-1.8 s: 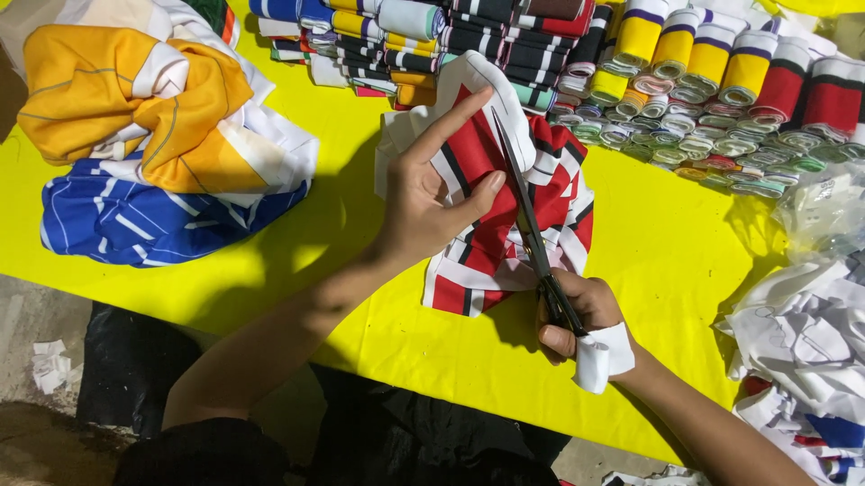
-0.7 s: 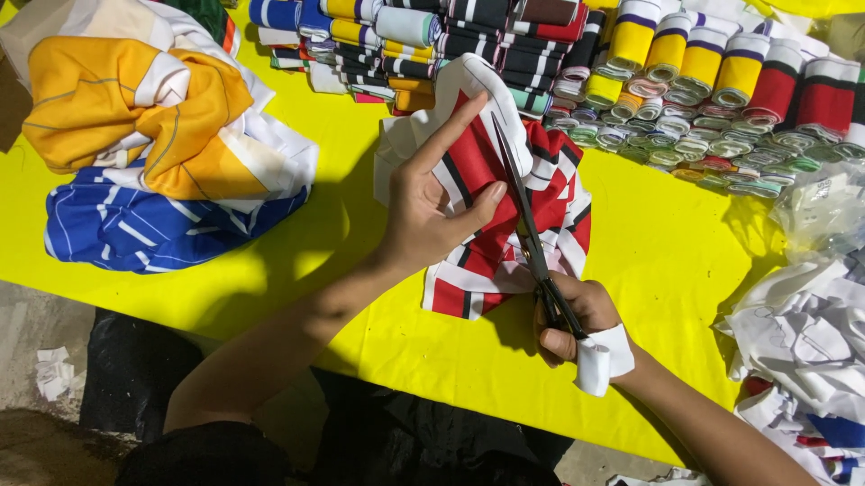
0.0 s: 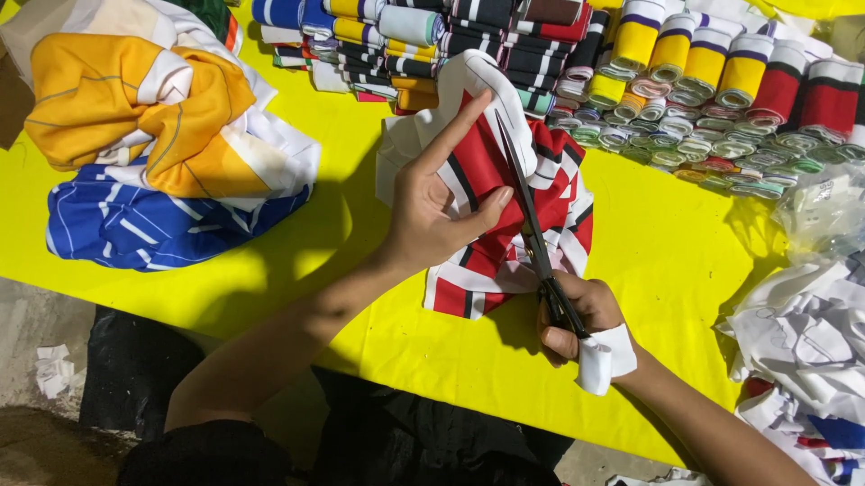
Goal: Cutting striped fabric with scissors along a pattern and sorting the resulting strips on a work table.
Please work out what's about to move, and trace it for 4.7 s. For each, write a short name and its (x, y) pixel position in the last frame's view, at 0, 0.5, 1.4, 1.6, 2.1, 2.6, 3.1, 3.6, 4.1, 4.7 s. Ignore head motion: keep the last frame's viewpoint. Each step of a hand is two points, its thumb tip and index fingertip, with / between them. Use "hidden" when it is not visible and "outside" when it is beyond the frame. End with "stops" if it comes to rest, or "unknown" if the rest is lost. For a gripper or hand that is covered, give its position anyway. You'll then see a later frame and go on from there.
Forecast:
left hand: (509, 192)/(487, 98) (508, 192)/(484, 93) (495, 177)/(478, 92) (495, 178)/(481, 90) (498, 177)/(479, 89) (498, 180)/(481, 91) (500, 188)/(483, 98) (502, 191)/(485, 98) (502, 195)/(487, 99) (490, 163)/(472, 87)

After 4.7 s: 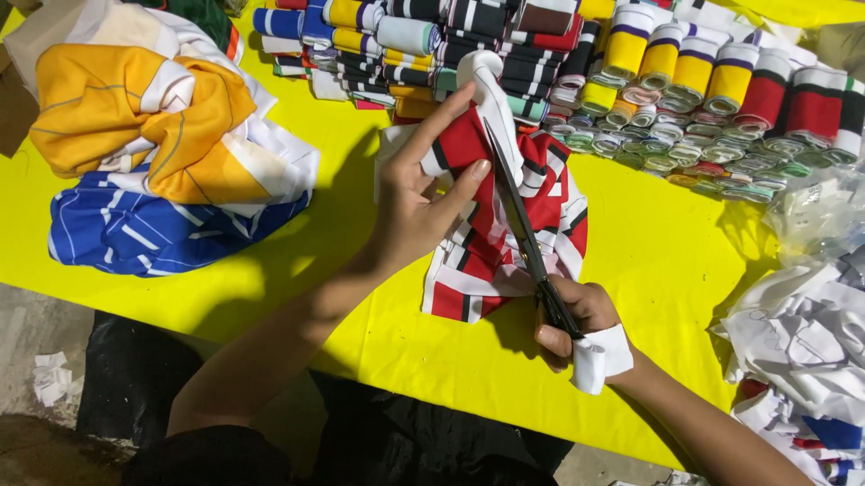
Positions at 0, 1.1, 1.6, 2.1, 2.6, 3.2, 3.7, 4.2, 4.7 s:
left hand: (486, 167)/(468, 94) (504, 196)/(478, 107) (508, 199)/(478, 106) (507, 200)/(478, 103) (511, 203)/(481, 104) (513, 209)/(481, 107) (487, 174)/(479, 102) (502, 191)/(475, 98) (508, 199)/(478, 106)

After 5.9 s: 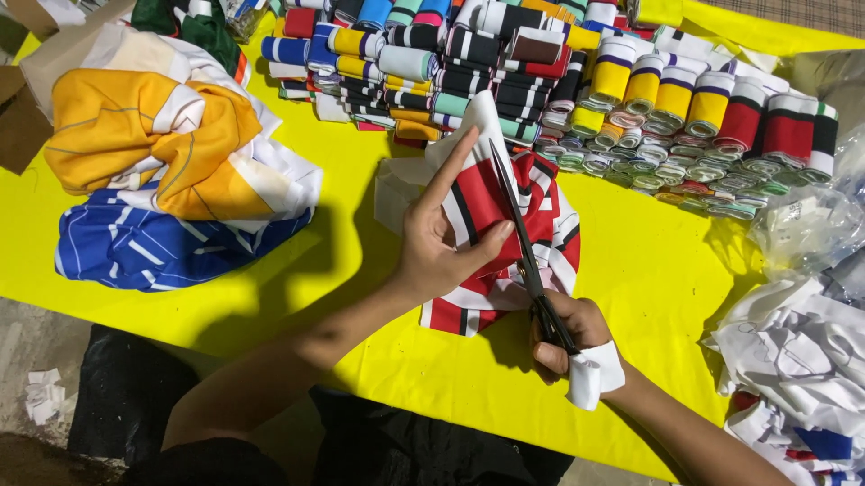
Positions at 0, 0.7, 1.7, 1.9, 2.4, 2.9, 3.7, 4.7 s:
left hand: (512, 229)/(472, 129) (511, 233)/(471, 127) (499, 216)/(460, 118) (498, 217)/(458, 119) (506, 228)/(464, 127) (506, 226)/(466, 128) (512, 237)/(474, 135) (454, 168)/(445, 98)
right hand: (533, 352)/(535, 350) (532, 354)/(535, 349) (535, 355)/(533, 348) (534, 356)/(532, 349) (529, 350)/(532, 350) (532, 342)/(536, 347) (533, 341)/(533, 346) (553, 338)/(551, 344)

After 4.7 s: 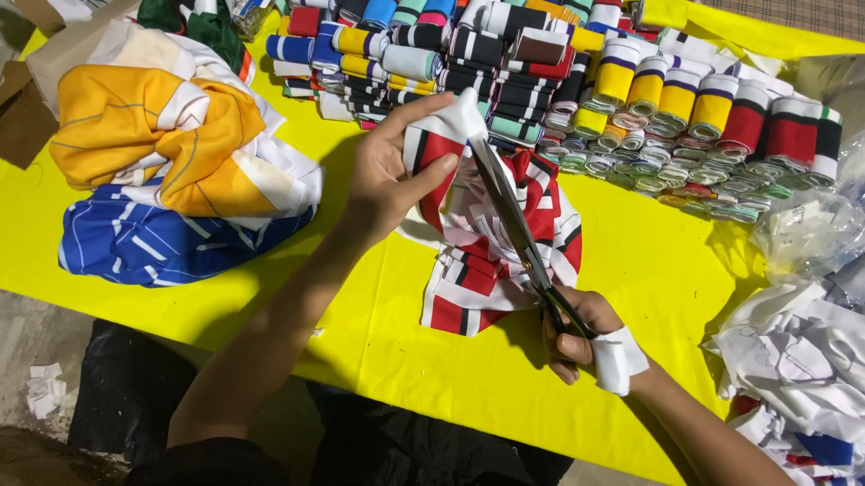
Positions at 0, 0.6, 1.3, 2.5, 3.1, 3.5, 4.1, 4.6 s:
left hand: (457, 168)/(449, 98) (475, 224)/(499, 144) (461, 213)/(493, 145) (482, 222)/(498, 150) (479, 199)/(483, 121) (488, 188)/(478, 126) (484, 192)/(469, 123) (484, 193)/(471, 120)
right hand: (554, 339)/(552, 345) (567, 351)/(556, 347) (568, 362)/(552, 356) (570, 354)/(558, 351) (587, 347)/(563, 339) (566, 343)/(555, 341) stops

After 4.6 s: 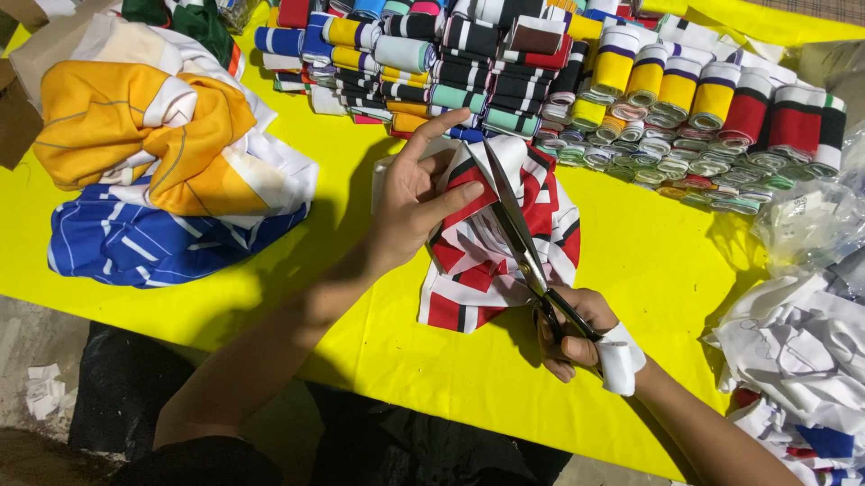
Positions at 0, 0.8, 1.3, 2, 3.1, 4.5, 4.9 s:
left hand: (479, 190)/(465, 115) (474, 187)/(450, 128) (478, 193)/(453, 126) (482, 204)/(462, 143) (476, 198)/(468, 129) (477, 199)/(472, 131) (478, 208)/(470, 135)

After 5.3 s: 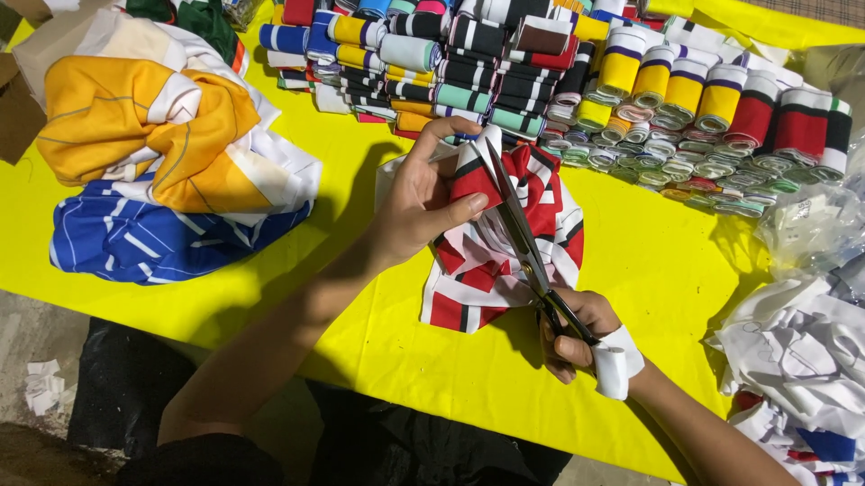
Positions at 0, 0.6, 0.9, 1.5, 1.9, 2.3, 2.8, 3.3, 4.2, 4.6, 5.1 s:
black tailor's scissors: (532, 266) (533, 265) (533, 263) (534, 265) (534, 264) (533, 265) (533, 265) (533, 266) (535, 266) (535, 265) (557, 252)
left hand: (485, 205)/(476, 130) (490, 210)/(483, 135) (490, 210)/(483, 135) (493, 219)/(482, 140) (494, 221)/(481, 140) (496, 224)/(484, 139) (500, 230)/(491, 141) (502, 234)/(496, 142) (505, 239)/(505, 148) (503, 241)/(505, 151) (484, 204)/(464, 133)
right hand: (556, 341)/(548, 344) (559, 341)/(551, 342) (555, 335)/(551, 341) (554, 338)/(549, 342) (553, 341)/(551, 343) (550, 338)/(550, 349) (552, 342)/(550, 347) (550, 342)/(550, 346) (553, 342)/(552, 343) (548, 340)/(554, 346) (556, 321)/(569, 322)

